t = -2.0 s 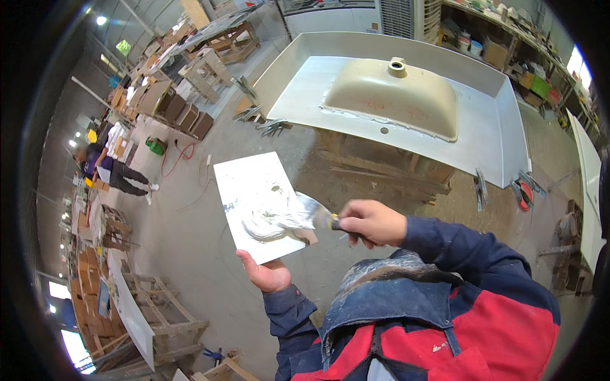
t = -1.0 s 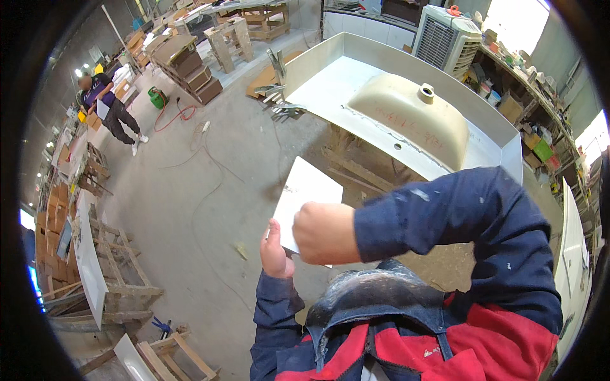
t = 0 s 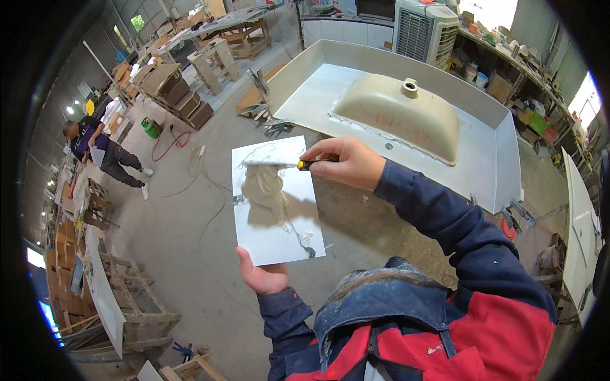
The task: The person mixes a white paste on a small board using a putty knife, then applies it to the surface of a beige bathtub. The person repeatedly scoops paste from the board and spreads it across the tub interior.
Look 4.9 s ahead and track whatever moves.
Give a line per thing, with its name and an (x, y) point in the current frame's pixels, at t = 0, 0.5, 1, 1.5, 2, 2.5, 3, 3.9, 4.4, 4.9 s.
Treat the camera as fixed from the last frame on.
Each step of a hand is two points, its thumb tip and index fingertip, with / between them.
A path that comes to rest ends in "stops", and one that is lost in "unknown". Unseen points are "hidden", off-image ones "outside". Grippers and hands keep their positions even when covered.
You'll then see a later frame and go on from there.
white marble-patterned tile board: (277, 201) (252, 210) (222, 208) (251, 214) (298, 181) (311, 118) (352, 119) (315, 56) (351, 63) (344, 64)
putty knife with black and yellow handle: (298, 165) (321, 219) (348, 213) (332, 242) (361, 166) (374, 146) (388, 94) (359, 55) (369, 45) (388, 76)
left hand: (236, 249)/(250, 224) (220, 261)/(231, 238) (203, 271)/(212, 241) (215, 270)/(228, 240) (244, 221)/(264, 197) (299, 166)/(295, 146) (309, 131)/(325, 126) (288, 67)/(301, 65) (309, 64)/(327, 61) (309, 68)/(324, 65)
right hand: (317, 171)/(308, 163) (339, 233)/(327, 221) (363, 225)/(355, 213) (346, 242)/(328, 234) (377, 176)/(360, 175) (388, 147)/(374, 147) (398, 92)/(384, 94) (364, 54)/(361, 58) (376, 50)/(371, 42) (394, 85)/(388, 73)

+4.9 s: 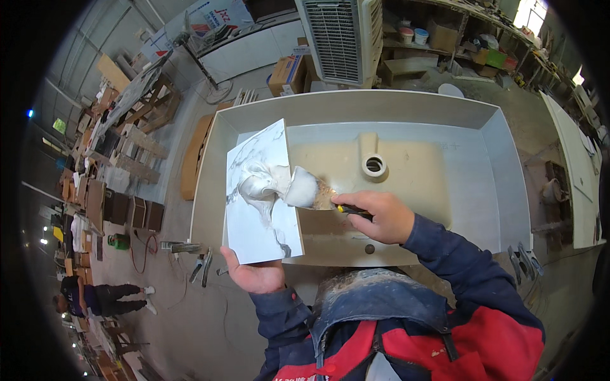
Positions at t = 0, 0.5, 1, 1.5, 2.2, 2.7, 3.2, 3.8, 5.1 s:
white marble-patterned tile board: (261, 195) (247, 183) (235, 167) (236, 176) (240, 175) (240, 171) (240, 178) (239, 178) (235, 172)
putty knife with black and yellow handle: (337, 205) (309, 176) (317, 141) (310, 153) (292, 133) (300, 142) (317, 144) (323, 140) (321, 135)
left hand: (223, 246)/(236, 219) (204, 224)/(220, 200) (196, 202)/(210, 185) (197, 210)/(210, 195) (202, 208)/(217, 193) (202, 203)/(216, 188) (201, 210)/(215, 197) (201, 209)/(217, 196) (199, 203)/(214, 188)
right hand: (353, 218)/(336, 199) (330, 187)/(312, 172) (323, 146)/(318, 141) (318, 155)/(314, 153) (301, 132)/(293, 130) (308, 142)/(300, 139) (320, 148)/(325, 148) (328, 140)/(334, 145) (325, 141)/(326, 138)

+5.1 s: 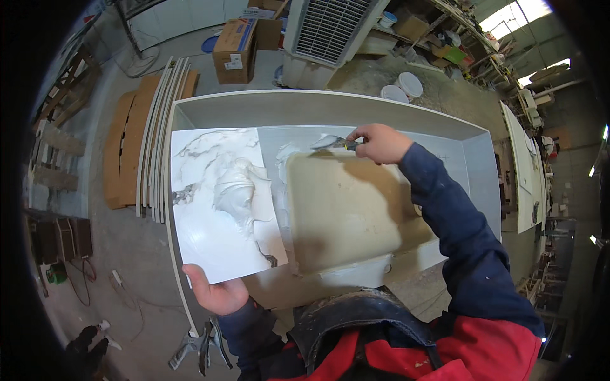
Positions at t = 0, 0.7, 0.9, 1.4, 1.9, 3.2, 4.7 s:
putty knife with black and yellow handle: (345, 145) (339, 146) (346, 145) (350, 134) (300, 214) (362, 155) (299, 145)
right hand: (356, 157)/(347, 148) (347, 141)/(353, 149) (352, 145)/(356, 147) (363, 140)/(359, 138) (335, 225)/(316, 210) (368, 157)/(373, 162) (308, 151)/(310, 150)

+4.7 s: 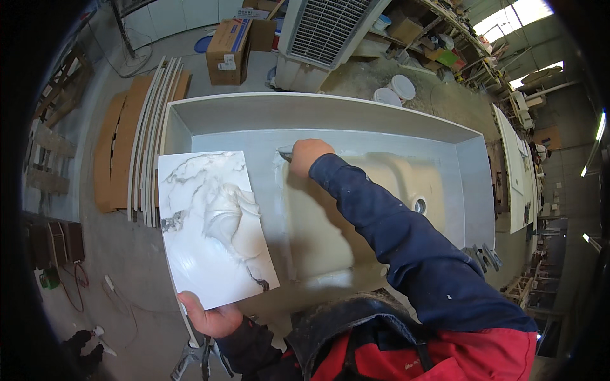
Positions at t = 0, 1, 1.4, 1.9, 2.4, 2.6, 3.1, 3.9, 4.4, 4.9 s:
white marble-patterned tile board: hidden (216, 228) (214, 229) (216, 231) (222, 221) (218, 221) (225, 220) (288, 252) (270, 259) (198, 212)
putty knife with black and yellow handle: (290, 157) (296, 167) (292, 174) (294, 191) (329, 189) (312, 229) (358, 275) (390, 292) (371, 261) (277, 232)
right hand: (300, 164)/(302, 162) (309, 173)/(300, 166) (307, 176)/(300, 173) (310, 194)/(302, 191) (357, 204)/(338, 178) (336, 251)/(322, 222) (365, 292)/(368, 274) (408, 299)/(386, 283) (393, 270)/(371, 248) (296, 251)/(283, 228)

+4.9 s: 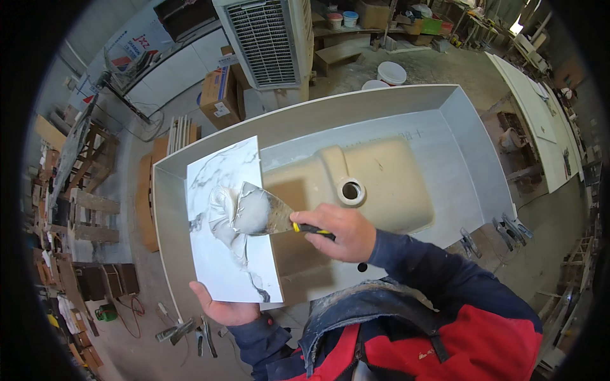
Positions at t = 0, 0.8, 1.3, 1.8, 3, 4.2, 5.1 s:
white marble-patterned tile board: (230, 224) (233, 196) (220, 204) (223, 220) (248, 194) (228, 208) (253, 186)
putty knife with black and yellow handle: (293, 223) (288, 174) (344, 137) (338, 152) (310, 165) (351, 140) (337, 151)
left hand: (193, 281)/(206, 248) (186, 253)/(199, 226) (183, 263)/(191, 237) (186, 269)/(195, 248) (194, 247)/(209, 222) (184, 254)/(194, 233) (195, 236)/(211, 214)
right hand: (315, 238)/(295, 217) (315, 182)/(294, 169) (355, 135)/(357, 137) (346, 153)/(349, 155) (339, 169)/(318, 161) (357, 135)/(365, 138) (364, 159)/(345, 150)

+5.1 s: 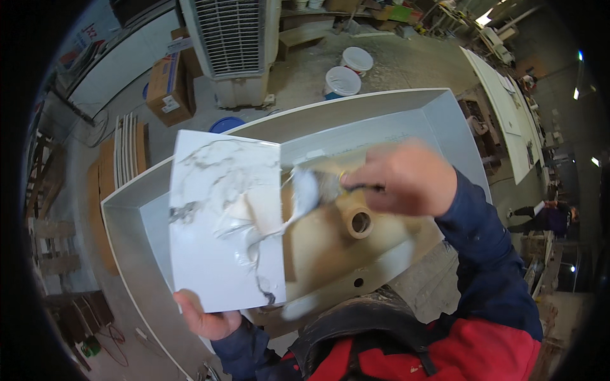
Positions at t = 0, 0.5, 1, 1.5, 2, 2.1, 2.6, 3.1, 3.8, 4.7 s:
white marble-patterned tile board: (228, 221) (181, 232) (184, 232) (187, 231) (252, 217) (267, 214) (289, 233) (264, 236) (259, 235) (363, 209)
putty knife with black and yellow handle: (340, 184) (351, 149) (356, 144) (364, 149) (364, 210) (373, 213) (401, 132) (377, 142) (391, 142) (442, 184)
left hand: (174, 298)/(183, 265) (147, 310)/(152, 276) (147, 307)/(152, 280) (149, 306)/(155, 275) (195, 299)/(205, 259) (207, 304)/(216, 262) (272, 352)/(266, 301) (239, 341)/(236, 296) (225, 334)/(224, 290) (321, 298)/(319, 252)
right hand: (374, 195)/(351, 183) (358, 151)/(357, 152) (365, 141)/(365, 142) (376, 144)/(376, 142) (402, 219)/(384, 205) (406, 218)/(391, 212) (411, 134)/(403, 131) (387, 145)/(386, 144) (403, 138)/(401, 137) (457, 192)/(445, 184)

